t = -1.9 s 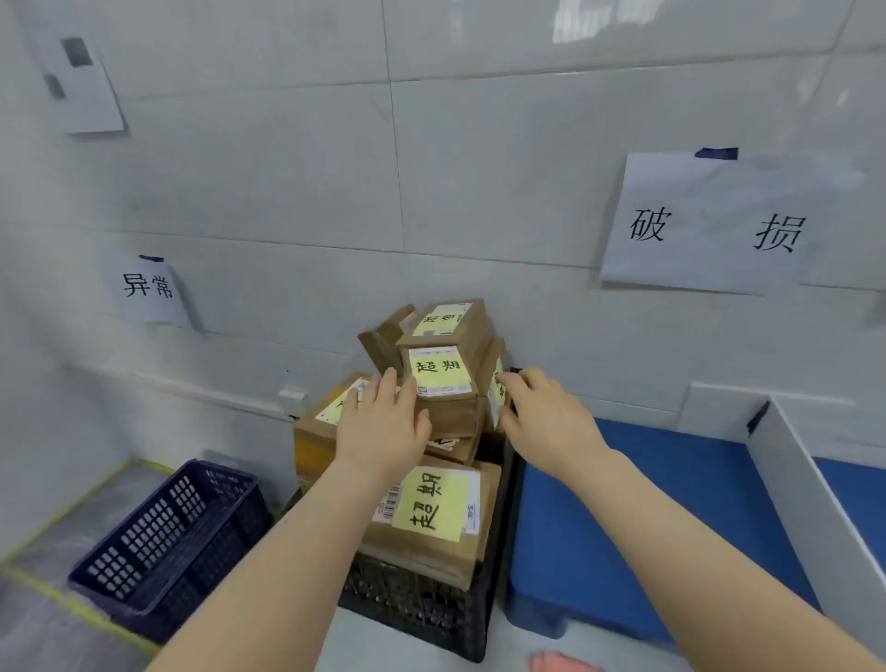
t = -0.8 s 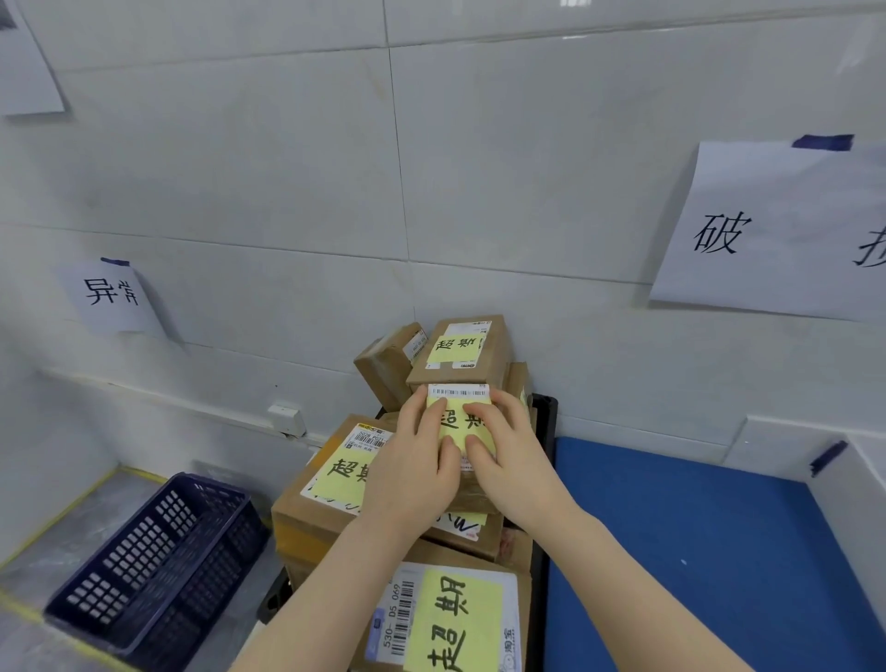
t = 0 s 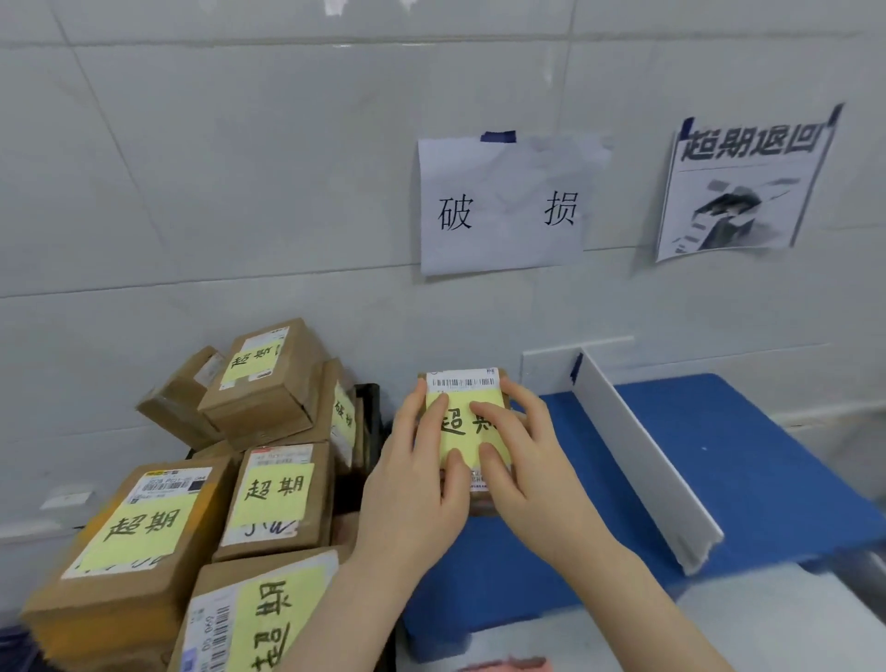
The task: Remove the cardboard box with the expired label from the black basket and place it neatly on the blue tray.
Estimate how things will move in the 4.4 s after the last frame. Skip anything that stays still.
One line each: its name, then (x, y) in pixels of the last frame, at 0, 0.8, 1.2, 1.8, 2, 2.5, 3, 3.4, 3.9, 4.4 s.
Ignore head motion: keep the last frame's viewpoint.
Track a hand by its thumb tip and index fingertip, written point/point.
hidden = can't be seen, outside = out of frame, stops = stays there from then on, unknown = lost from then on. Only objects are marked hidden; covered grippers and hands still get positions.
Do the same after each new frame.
small cardboard box with yellow expired label: (467, 432) (826, 414) (787, 395) (718, 452) (709, 455) (653, 416) (624, 390) stops
left hand: (455, 448)/(446, 392) (839, 433)/(798, 371) (798, 411)/(766, 362) (721, 452)/(696, 425) (705, 457)/(685, 428) (654, 418)/(639, 404) (624, 391)/(607, 374) (634, 386)/(615, 370) (586, 433)/(564, 411) (492, 604)/(474, 568)
right hand: (484, 442)/(470, 405) (848, 425)/(826, 387) (811, 404)/(791, 372) (741, 452)/(710, 432) (731, 461)/(705, 437) (672, 419)/(649, 398) (638, 394)/(622, 376) (639, 383)/(622, 368) (669, 362)/(650, 352) (526, 544)/(499, 532)

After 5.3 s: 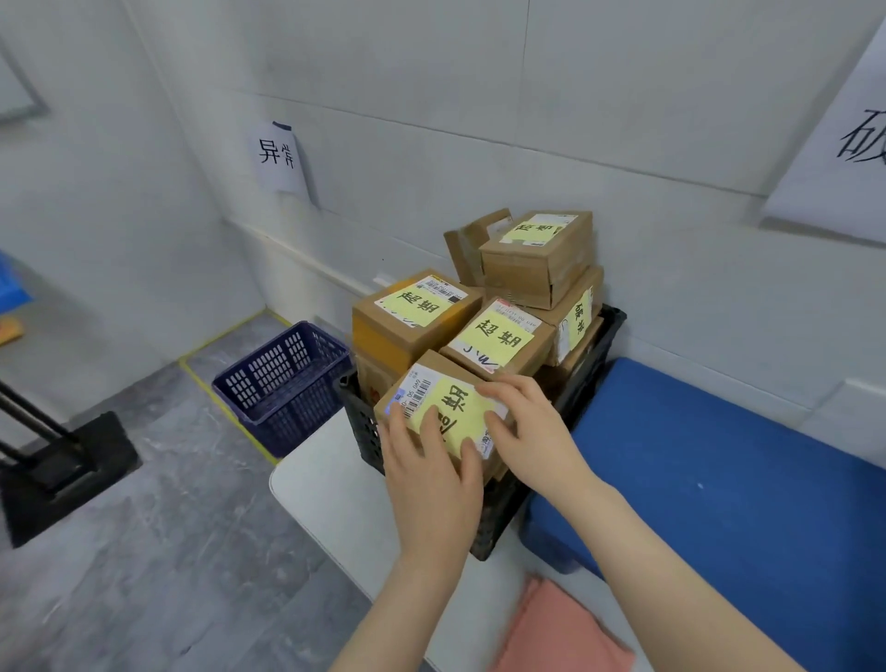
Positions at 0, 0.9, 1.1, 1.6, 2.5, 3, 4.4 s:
cardboard box with yellow expired label and blue-marked barcode sticker: (446, 413) (476, 420) (473, 423) (741, 466) outside outside outside
left hand: (463, 439)/(432, 407) (478, 457)/(472, 405) (480, 463)/(474, 413) (756, 522)/(761, 452) unknown
right hand: (488, 410)/(473, 387) (511, 450)/(494, 406) (514, 461)/(497, 416) (799, 542)/(822, 476) unknown

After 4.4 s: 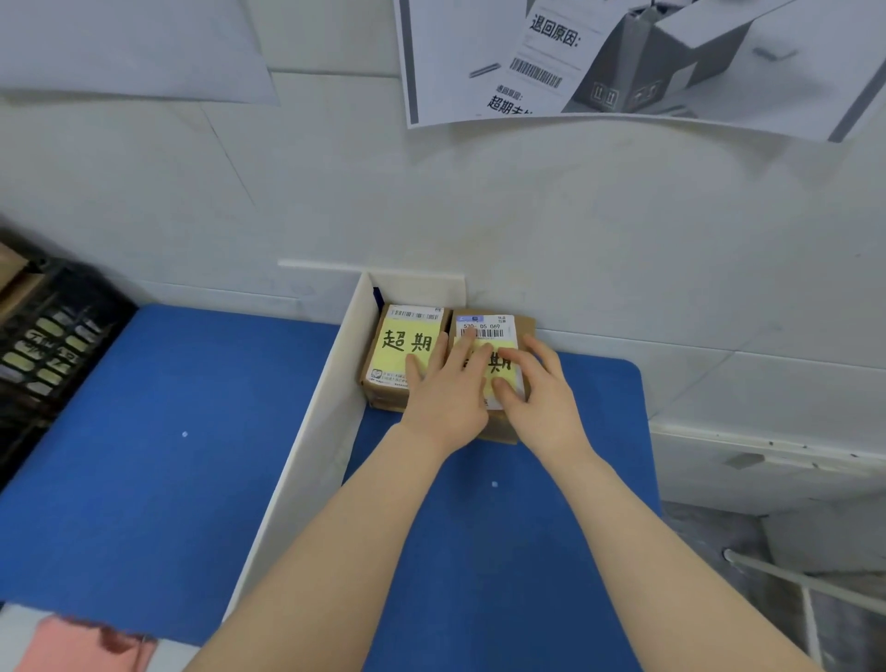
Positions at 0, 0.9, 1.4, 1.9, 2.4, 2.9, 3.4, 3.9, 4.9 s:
left hand: (472, 383)/(486, 341) (417, 375)/(412, 341) outside outside outside outside outside outside unknown
right hand: (499, 379)/(497, 349) (504, 371)/(508, 332) (30, 516)/(23, 479) outside outside outside outside outside outside

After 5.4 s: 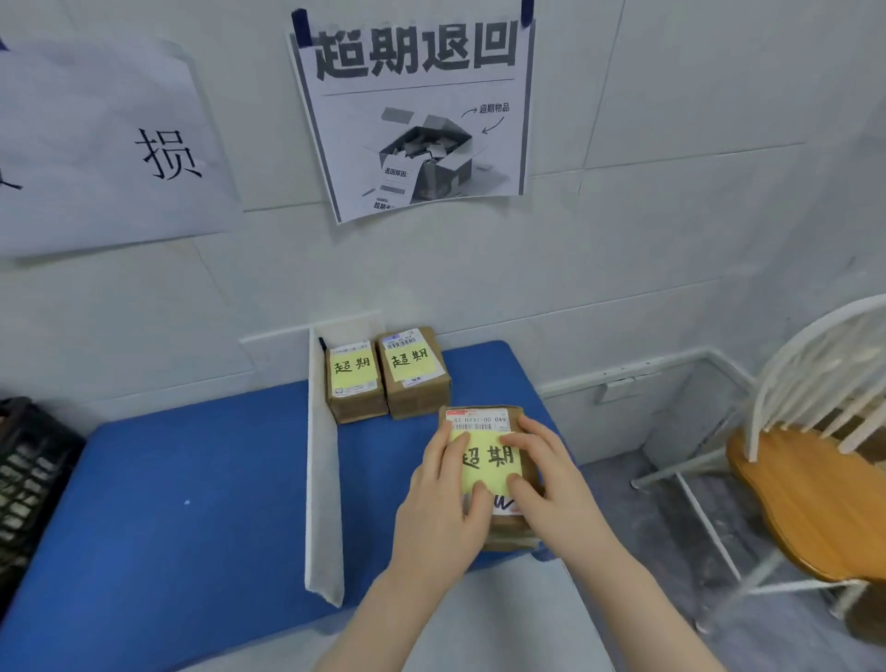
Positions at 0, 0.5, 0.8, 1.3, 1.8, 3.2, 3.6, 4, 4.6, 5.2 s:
cardboard box with yellow expired label and black scribble: (486, 468) (510, 449) (496, 397) (470, 361) (466, 355) hidden hidden hidden hidden hidden
left hand: (481, 481)/(469, 430) (515, 458)/(501, 420) (501, 404)/(489, 387) (471, 357)/(462, 337) (458, 354)/(453, 333) outside outside outside outside outside
right hand: (513, 478)/(498, 441) (529, 449)/(516, 422) (513, 390)/(500, 371) (486, 353)/(473, 338) (482, 345)/(468, 330) outside outside outside outside outside

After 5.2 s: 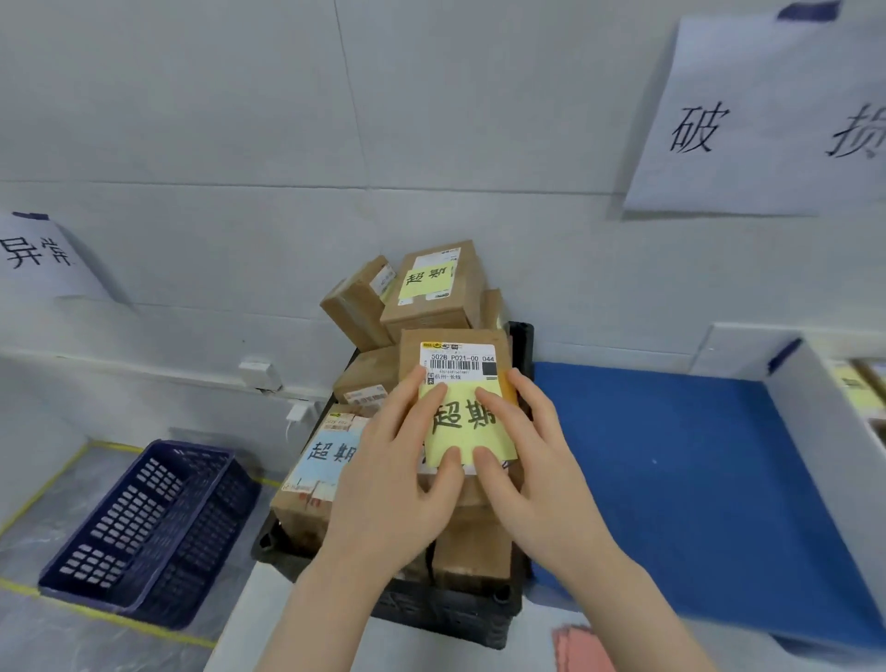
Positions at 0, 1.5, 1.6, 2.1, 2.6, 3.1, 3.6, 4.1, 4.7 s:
orange-taped cardboard box with yellow expired label: (461, 413) outside outside outside outside outside outside stops
left hand: (459, 450)/(450, 380) outside outside outside outside outside (864, 553)/(821, 511) (565, 518)/(552, 472) (488, 510)/(475, 474)
right hand: (478, 449)/(475, 392) outside outside outside outside outside outside (645, 507)/(621, 472) (539, 494)/(513, 469)

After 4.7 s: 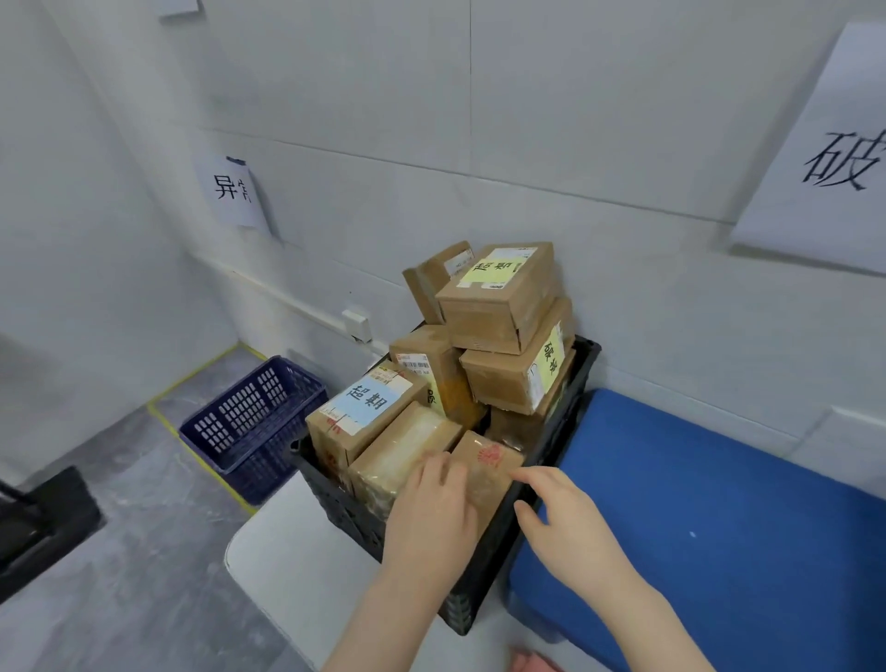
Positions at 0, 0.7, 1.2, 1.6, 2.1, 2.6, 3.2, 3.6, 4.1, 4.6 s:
larger cardboard box with yellow expired label: (500, 294) (499, 288) (508, 284) (595, 322) outside outside outside outside outside outside
left hand: (463, 489)/(466, 455) (466, 276)/(471, 260) (484, 293)/(493, 257) (558, 359)/(576, 295) outside unknown
right hand: (517, 496)/(503, 464) (492, 276)/(506, 252) (501, 297)/(512, 266) (593, 375)/(609, 319) outside unknown

